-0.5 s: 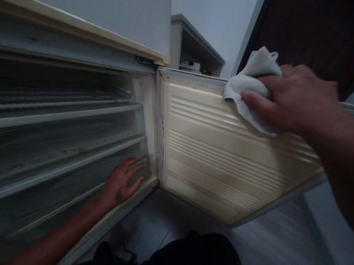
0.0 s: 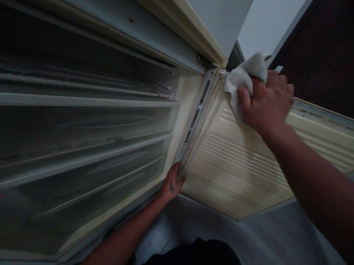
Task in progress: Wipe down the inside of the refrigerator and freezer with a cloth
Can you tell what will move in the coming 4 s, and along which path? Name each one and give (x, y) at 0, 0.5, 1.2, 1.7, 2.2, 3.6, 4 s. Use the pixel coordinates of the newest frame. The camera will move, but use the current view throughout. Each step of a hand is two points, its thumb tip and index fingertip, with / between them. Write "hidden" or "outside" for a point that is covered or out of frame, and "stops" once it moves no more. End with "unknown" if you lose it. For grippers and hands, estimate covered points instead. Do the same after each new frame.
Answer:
white cleaning cloth: (244, 79) (195, 148) (189, 163) (201, 135) (184, 168) (248, 149) (289, 172)
cream ribbed freezer door: (246, 151) (240, 142) (244, 141) (246, 139) hidden (235, 138) (234, 138)
left hand: (184, 177)/(179, 163) (146, 250)/(149, 239) unknown
right hand: (241, 89)/(251, 82) (197, 158)/(196, 153) (194, 172)/(194, 170) (206, 139)/(204, 135) (192, 175)/(189, 172) (237, 156)/(248, 147) (277, 168)/(280, 166)

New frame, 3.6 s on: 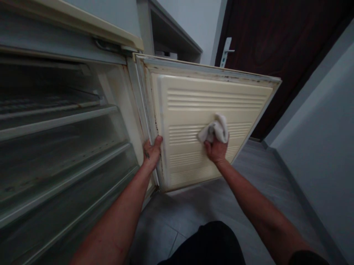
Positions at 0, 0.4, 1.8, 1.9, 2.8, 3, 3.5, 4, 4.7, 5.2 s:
white cleaning cloth: (215, 131) (255, 138) (259, 115) (263, 105) (144, 124) (170, 87) (163, 72) (184, 70) (178, 117) (175, 138)
cream ribbed freezer door: (202, 124) (203, 124) (196, 123) (196, 123) (205, 136) (206, 137) (206, 135) (205, 130) (203, 132) (205, 128)
right hand: (206, 141)/(214, 129) (245, 138)/(249, 135) (256, 103)/(253, 102) (256, 103)/(253, 102) (156, 138)/(152, 124) (184, 112)/(179, 93) (176, 108)/(171, 71) (188, 109)/(189, 76) unknown

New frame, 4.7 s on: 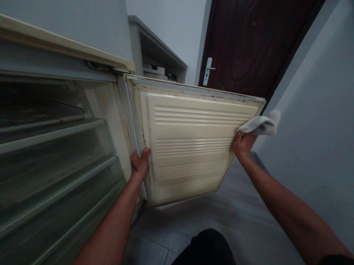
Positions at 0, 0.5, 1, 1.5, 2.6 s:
white cleaning cloth: (166, 129) (164, 148) (217, 150) (224, 159) (209, 174)
cream ribbed freezer door: (191, 141) (192, 138) (191, 137) (191, 137) (187, 134)

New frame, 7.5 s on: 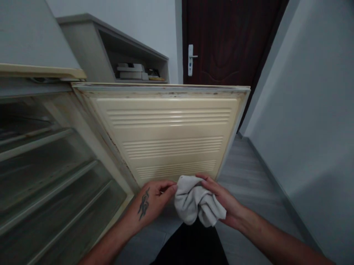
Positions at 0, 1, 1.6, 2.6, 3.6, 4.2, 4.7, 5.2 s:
white cleaning cloth: (197, 200) (168, 242) (142, 243) (139, 245) (149, 256) (142, 247) (156, 246) (290, 164)
left hand: (179, 185)/(182, 185) (153, 222)/(155, 218) (124, 237)/(127, 231) (112, 257)/(118, 243) (134, 242)/(140, 233) (122, 243)/(123, 249) (138, 235)/(141, 227) (174, 127)/(171, 103)
right hand: (202, 182)/(197, 176) (185, 223)/(170, 237) (176, 223)/(189, 201) (169, 223)/(165, 223) (166, 215)/(156, 228) (156, 222)/(157, 201) (174, 212)/(167, 210) (256, 185)/(262, 162)

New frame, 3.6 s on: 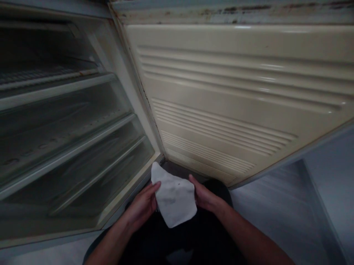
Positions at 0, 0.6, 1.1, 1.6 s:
white cleaning cloth: (174, 197) (171, 190) (180, 193) outside
left hand: (164, 184)/(167, 180) (156, 182)/(156, 186) (167, 181)/(168, 176) (262, 48)/(259, 7)
right hand: (189, 173)/(179, 181) (183, 176)/(183, 161) (198, 174)/(190, 170) outside

